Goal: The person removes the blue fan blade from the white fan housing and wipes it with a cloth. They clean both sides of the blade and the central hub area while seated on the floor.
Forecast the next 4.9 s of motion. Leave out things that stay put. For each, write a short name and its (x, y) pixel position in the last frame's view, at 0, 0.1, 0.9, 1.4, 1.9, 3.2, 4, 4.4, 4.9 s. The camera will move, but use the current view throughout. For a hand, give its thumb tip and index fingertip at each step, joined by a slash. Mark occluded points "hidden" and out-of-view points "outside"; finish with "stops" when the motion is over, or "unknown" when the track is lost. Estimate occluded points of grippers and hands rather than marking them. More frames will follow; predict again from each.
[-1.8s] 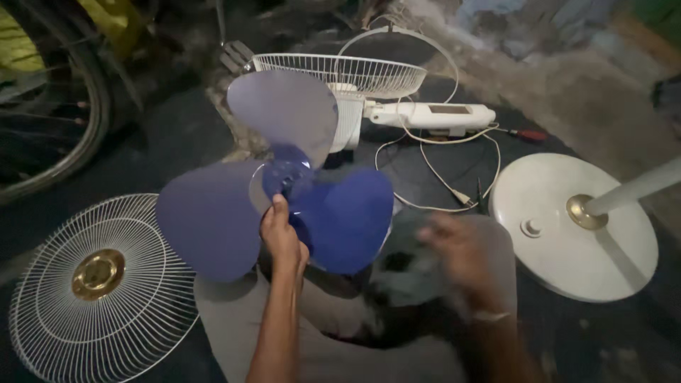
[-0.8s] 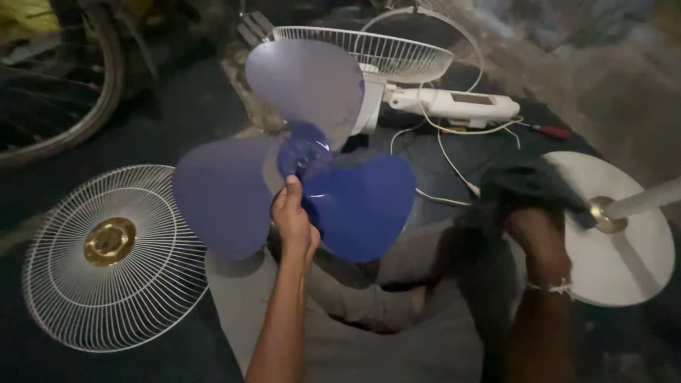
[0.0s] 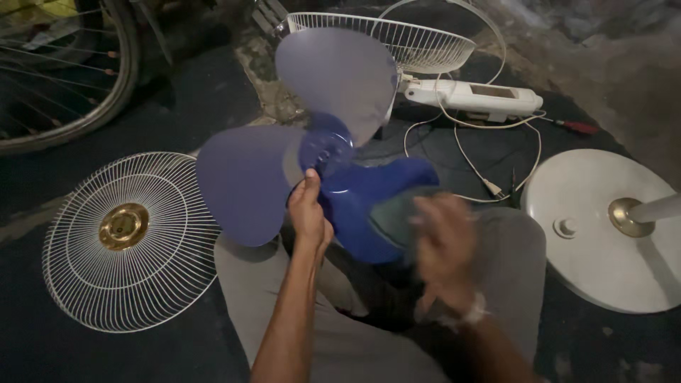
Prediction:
blue three-bladed fan propeller: (325, 155) (327, 157) (353, 166) (357, 161) (360, 165) (326, 155) (324, 151) (329, 152) (337, 155)
dark grey-green cloth: (399, 218) (384, 212) (412, 213) (419, 215) (427, 212) (427, 208) (427, 181) (399, 224) (388, 186)
left hand: (309, 171)/(325, 168) (311, 172)/(328, 169) (308, 184)/(341, 179) (312, 179)/(346, 175) (317, 178)/(348, 177) (337, 179)/(339, 170) (336, 178)/(340, 169) (341, 184)/(342, 173) (344, 187)/(345, 180)
right hand: (424, 224)/(419, 201) (386, 220)/(378, 197) (360, 212)/(350, 190) (358, 219)/(351, 191) (368, 211)/(369, 181) (424, 221)/(444, 195) (435, 216)/(434, 198) (414, 218)/(406, 192) (392, 199)/(384, 173)

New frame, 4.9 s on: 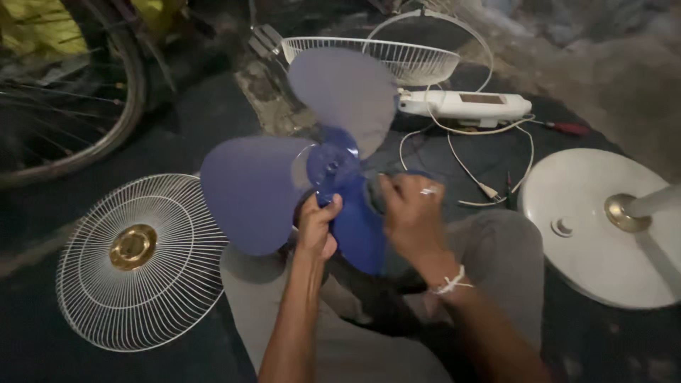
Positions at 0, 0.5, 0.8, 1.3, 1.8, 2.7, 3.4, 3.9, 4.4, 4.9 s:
blue three-bladed fan propeller: (332, 167) (349, 174) (356, 175) (354, 174) (347, 170) (345, 176) (328, 157) (321, 146) (301, 130) (303, 135)
dark grey-green cloth: (381, 194) (417, 202) (401, 217) (404, 201) (408, 240) (404, 231) (398, 200) (400, 183) (379, 166) (347, 172)
left hand: (340, 198)/(341, 191) (356, 209)/(354, 192) (362, 221)/(361, 196) (348, 228)/(354, 197) (327, 181)/(351, 180) (328, 185)/(344, 190) (327, 175)/(336, 175) (318, 163)/(328, 165) (295, 148)/(311, 146) (293, 149)/(314, 146)
right hand: (387, 207)/(376, 181) (369, 214)/(360, 193) (387, 200)/(378, 182) (357, 222)/(345, 201) (355, 266)/(340, 246) (402, 254)/(389, 228) (405, 214)/(395, 188) (407, 197)/(400, 167) (387, 175)/(380, 145) (355, 177)/(344, 165)

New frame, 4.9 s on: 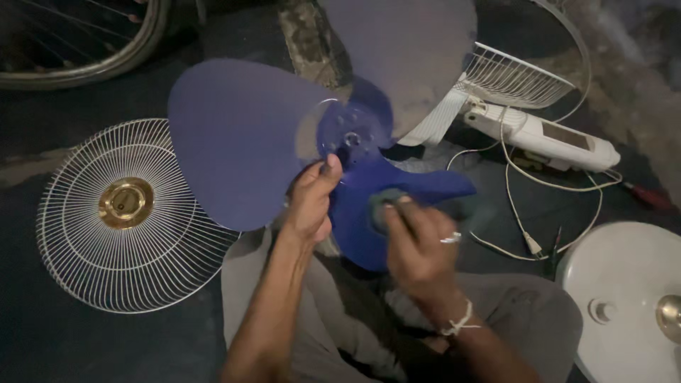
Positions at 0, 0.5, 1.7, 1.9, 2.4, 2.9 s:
blue three-bladed fan propeller: (352, 139) (352, 139) (343, 146) (346, 158) (354, 177) (354, 177)
dark grey-green cloth: (396, 211) (379, 183) (379, 232) (427, 233) (419, 259) (425, 241)
left hand: (335, 155)/(360, 156) (317, 154)/(352, 152) (306, 154)/(342, 150) (312, 163)/(345, 167) (324, 175)/(342, 190) (323, 176)/(349, 190)
right hand: (402, 218)/(395, 201) (377, 201)/(371, 178) (383, 244)/(374, 230) (437, 255)/(434, 232) (427, 278)/(421, 259) (430, 261)/(429, 234)

